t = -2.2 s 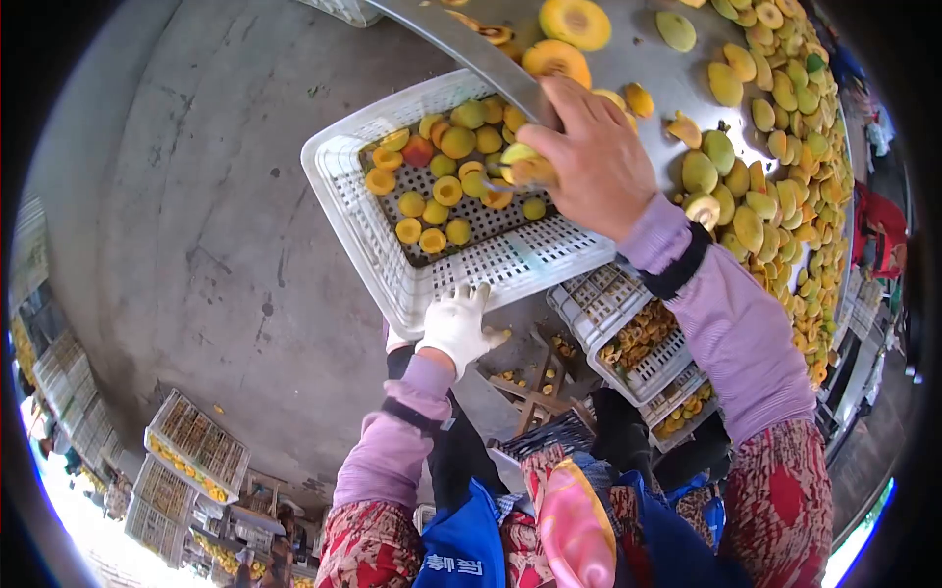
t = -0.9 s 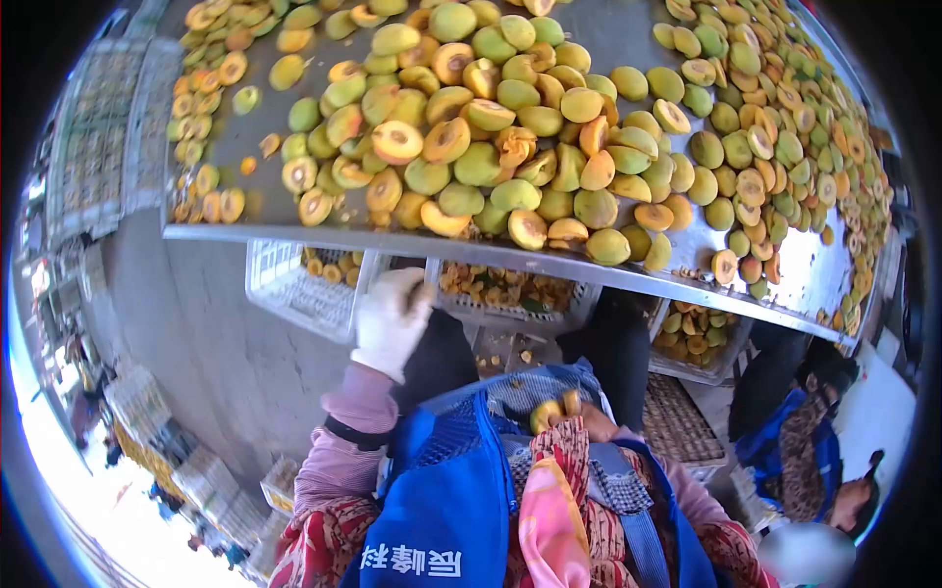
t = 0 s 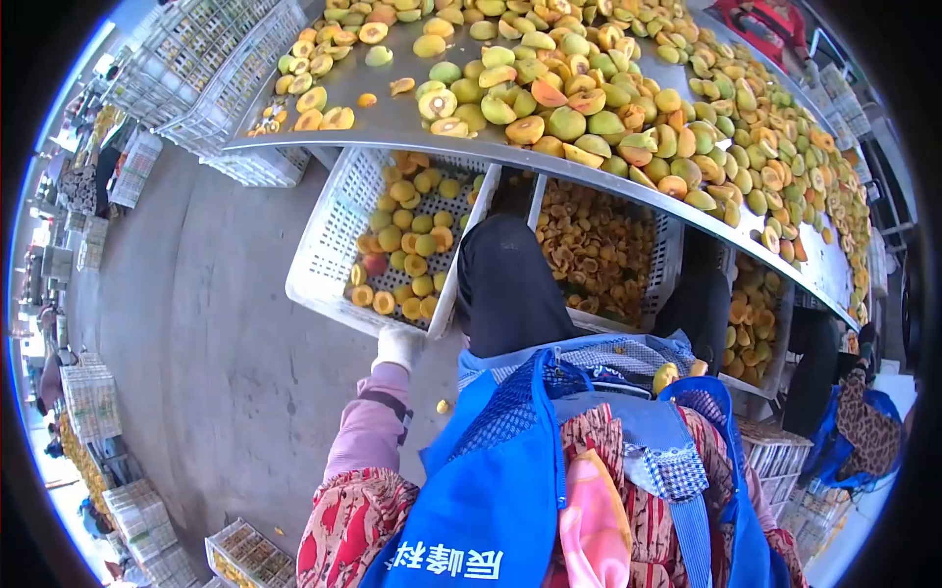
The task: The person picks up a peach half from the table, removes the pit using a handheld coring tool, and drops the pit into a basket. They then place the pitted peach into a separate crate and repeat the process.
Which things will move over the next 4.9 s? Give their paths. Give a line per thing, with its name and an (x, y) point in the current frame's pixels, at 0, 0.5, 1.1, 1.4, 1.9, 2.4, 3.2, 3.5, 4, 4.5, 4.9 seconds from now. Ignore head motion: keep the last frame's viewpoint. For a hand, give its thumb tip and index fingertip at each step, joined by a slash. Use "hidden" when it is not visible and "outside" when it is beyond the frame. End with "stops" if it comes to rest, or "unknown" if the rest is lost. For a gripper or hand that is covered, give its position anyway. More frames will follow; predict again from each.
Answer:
white plastic crate: (390, 238) (412, 231) stops
wooden-handled coring tool: (698, 370) (768, 333) (655, 276) (633, 281) (633, 262) (624, 272) (646, 289) (637, 290) (614, 284) (628, 283) (632, 284)
yellow-green peach half: (667, 378) (756, 307) (638, 255) (630, 255) (626, 249) (625, 252) (645, 270) (633, 273) (621, 268) stops
left hand: (412, 343)/(414, 344) (581, 268)/(583, 247) (623, 228)/(644, 236) (619, 221)/(634, 238) (607, 217)/(630, 233) (617, 212)/(627, 240) (648, 242)/(642, 255) (633, 240)/(634, 257) (625, 237)/(625, 252) (629, 244)/(628, 260) (618, 238)/(621, 254)
right hand: (666, 375)/(654, 369) (764, 312)/(757, 304) (647, 283)/(640, 284) (628, 295)/(628, 280) (629, 274)/(638, 267) (621, 289)/(625, 277) (648, 312)/(633, 302) (638, 313)/(625, 307) (619, 308)/(613, 299) (633, 311)/(624, 310) (634, 308)/(621, 305)

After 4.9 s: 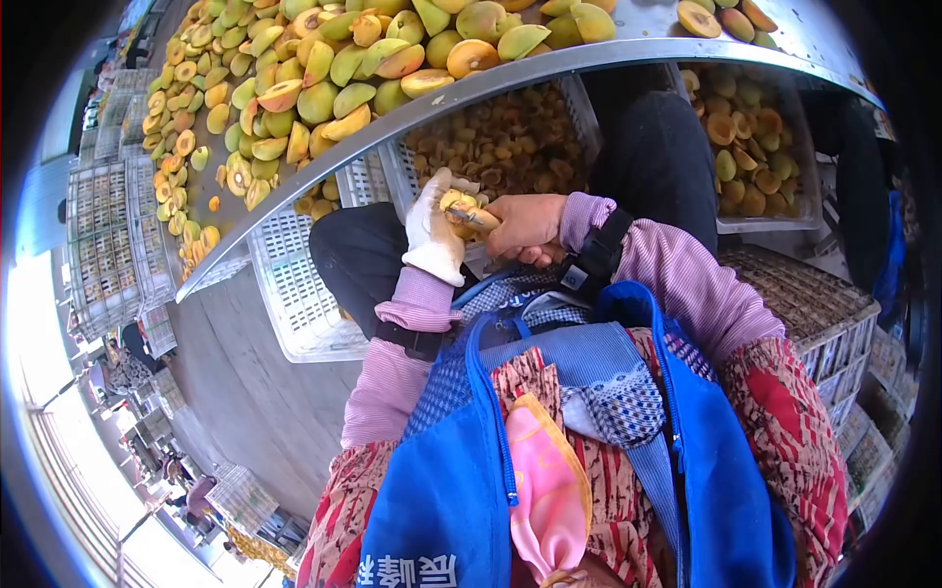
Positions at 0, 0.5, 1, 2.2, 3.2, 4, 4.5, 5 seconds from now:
wooden-handled coring tool: (480, 219) (473, 220) (473, 213) (507, 161) (486, 197) (456, 199) (444, 203) (472, 173)
yellow-green peach half: (459, 207) (454, 205) (455, 195) (449, 175) hidden hidden hidden hidden
yellow peach half: (347, 123) (347, 123) (347, 123) (347, 123) hidden (417, 197) (423, 188) (438, 178)
left hand: (439, 172)/(458, 184) (431, 173)/(444, 177) (427, 161)/(452, 171) (406, 145)/(429, 150) (366, 110)/(327, 120) (364, 188)/(405, 170) (376, 176)/(414, 168) (404, 170)/(423, 153)
right hand: (491, 251)/(485, 248) (478, 248)/(478, 226) (474, 245)/(479, 243) (508, 200)/(518, 203) (489, 219)/(497, 201) (443, 221)/(455, 212) (442, 220)/(460, 201) (455, 187)/(461, 191)

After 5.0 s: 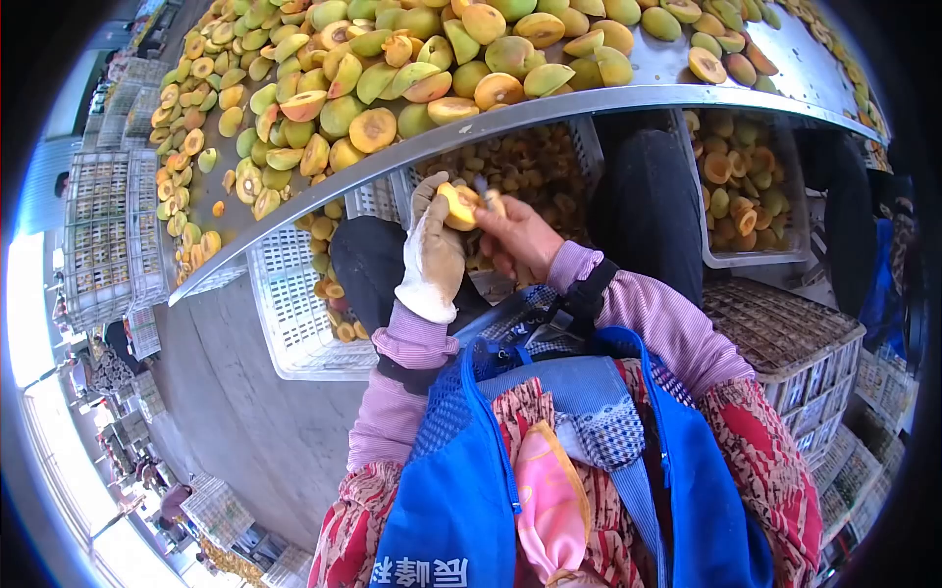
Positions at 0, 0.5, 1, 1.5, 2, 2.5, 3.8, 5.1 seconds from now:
wooden-handled coring tool: (492, 203) (489, 229) (473, 228) (469, 243) (492, 256) (504, 270) (494, 257) (497, 196)
yellow peach half: (458, 206) (456, 221) (453, 212) (455, 219) (475, 235) (475, 246) (480, 230) hidden
left hand: (427, 194)/(445, 180) (415, 204)/(451, 193) (414, 193)/(439, 190) (423, 195)/(441, 196) (469, 211)/(474, 211) (486, 230)/(490, 227) (453, 202)/(471, 199) (267, 239)/(243, 238)
right hand: (476, 215)/(478, 220) (479, 252)/(494, 236) (465, 245)/(484, 233) (466, 262)/(475, 247) (484, 280)/(493, 280) (500, 294)/(514, 291) (489, 287)/(497, 286) (494, 221)/(509, 202)

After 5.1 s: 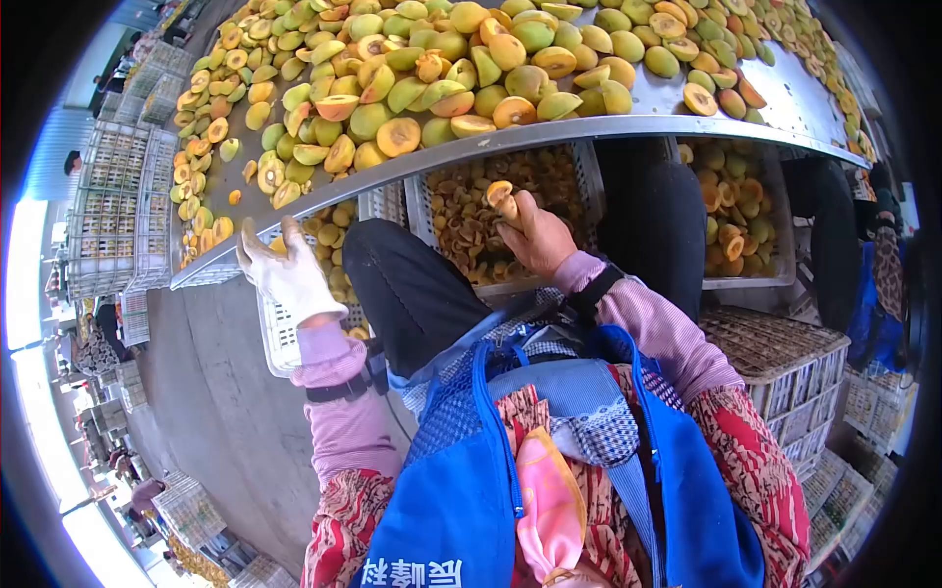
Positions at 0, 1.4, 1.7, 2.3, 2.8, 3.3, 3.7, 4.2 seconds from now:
wooden-handled coring tool: (506, 206) (501, 201) (510, 149) (480, 227) (469, 226) (468, 239) (476, 245) (491, 244)
orange-yellow peach half: (397, 137) (401, 129) (450, 161) (438, 208) (451, 213) (452, 223) (463, 222) (474, 223)
left hand: (297, 214)/(273, 211) (404, 134)/(374, 126) (439, 160)/(417, 141) (397, 200)/(437, 183) (408, 196)/(445, 186) (412, 194)/(451, 200) (445, 189)/(467, 204) (452, 192)/(472, 202)
right hand: (502, 228)/(517, 212) (490, 218)/(503, 199) (493, 175)/(502, 145) (470, 245)/(482, 245) (467, 245)/(482, 224) (479, 264)/(482, 247) (474, 270)/(479, 257) (483, 275)/(494, 276)

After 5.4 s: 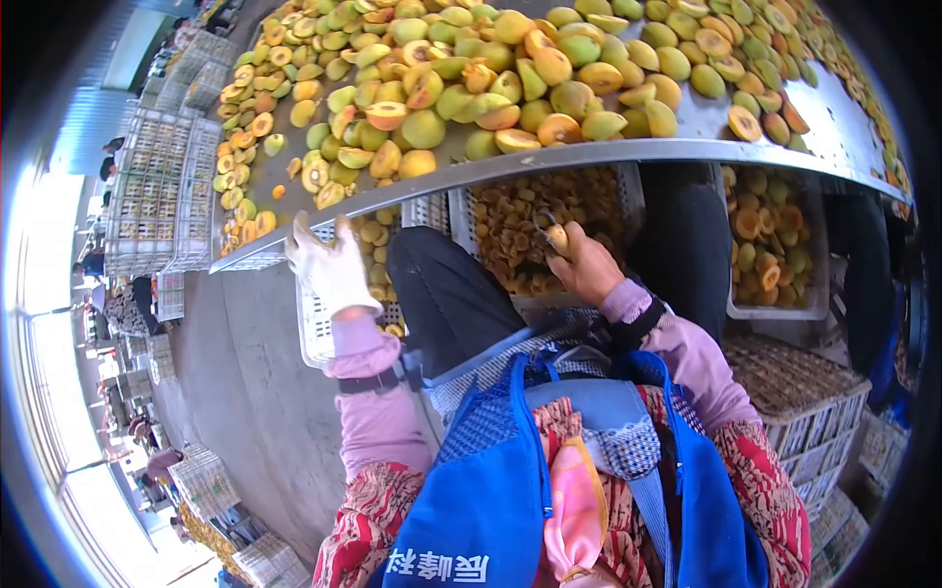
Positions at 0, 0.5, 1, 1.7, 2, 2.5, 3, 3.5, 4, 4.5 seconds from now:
wooden-handled coring tool: (555, 237) (536, 223) (538, 217) (516, 252) (516, 257) (522, 259) (523, 260) (527, 269) (541, 282) (551, 296)
orange-yellow peach half: (386, 159) (382, 142) (508, 238) (499, 232) (503, 238) (512, 236) (512, 232) (518, 241) (535, 254) (529, 267)
left hand: (351, 211)/(331, 205) (405, 152)/(382, 129) (508, 239)/(499, 208) (465, 211)/(493, 209) (479, 206)/(500, 209) (493, 209)/(508, 213) (491, 207)/(508, 207) (496, 215)/(518, 217) (525, 233)/(540, 237) (547, 254)/(551, 250)
right hand: (551, 260)/(564, 244) (525, 245)/(530, 240) (521, 238)/(527, 237) (510, 269)/(525, 256) (511, 279)/(519, 265) (522, 288)/(526, 281) (512, 284)/(518, 289) (521, 292)/(538, 298) (535, 302)/(554, 305) (545, 320)/(562, 318)

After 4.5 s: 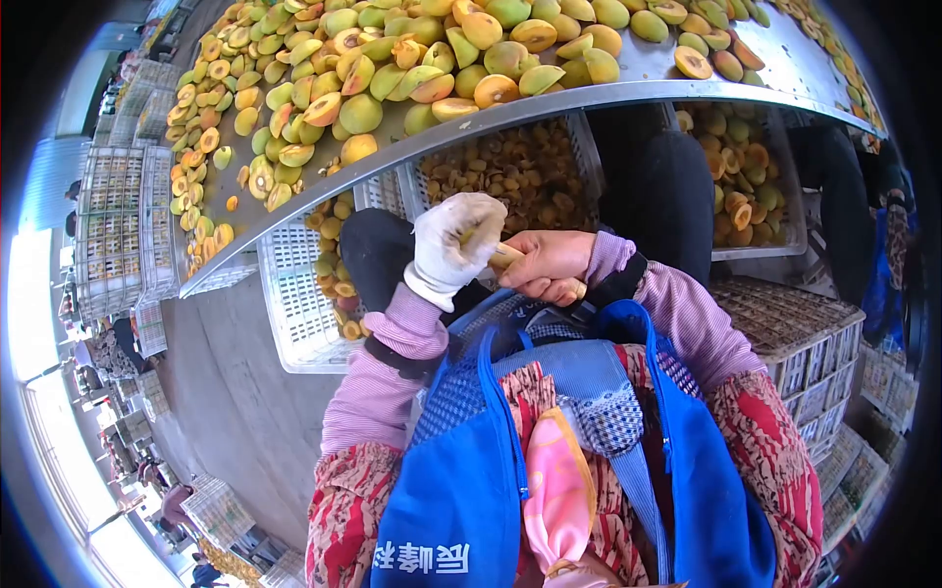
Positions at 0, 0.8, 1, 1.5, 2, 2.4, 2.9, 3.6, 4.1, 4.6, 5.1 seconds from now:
wooden-handled coring tool: (505, 257) (519, 177) (517, 218) (487, 213) (464, 218) (459, 224) (457, 222) (466, 222) (482, 208) (469, 220) (467, 233)
orange-yellow peach half: (478, 231) (298, 227) hidden hidden hidden hidden hidden hidden hidden hidden hidden
green-skinned peach half: (361, 113) (361, 113) (361, 113) (354, 135) (440, 208) (435, 214) (438, 215) (447, 217) (456, 208) (447, 213) (448, 226)
left hand: (492, 213)/(498, 210) (302, 205)/(280, 201) (303, 156)/(287, 151) (339, 131)/(347, 115) (398, 188)/(436, 182) (392, 191)/(435, 185) (382, 201)/(438, 188) (412, 187)/(445, 189) (424, 194)/(440, 181) (401, 197)/(442, 185) (391, 194)/(449, 199)
right hand: (502, 282)/(520, 278) (503, 211)/(511, 215) (509, 244)/(517, 227) (482, 225)/(487, 232) (459, 235)/(468, 223) (458, 242)/(470, 218) (463, 244)/(473, 220) (479, 242)/(480, 220) (469, 226)/(474, 220) (476, 243)/(486, 221) (485, 253)/(484, 231)

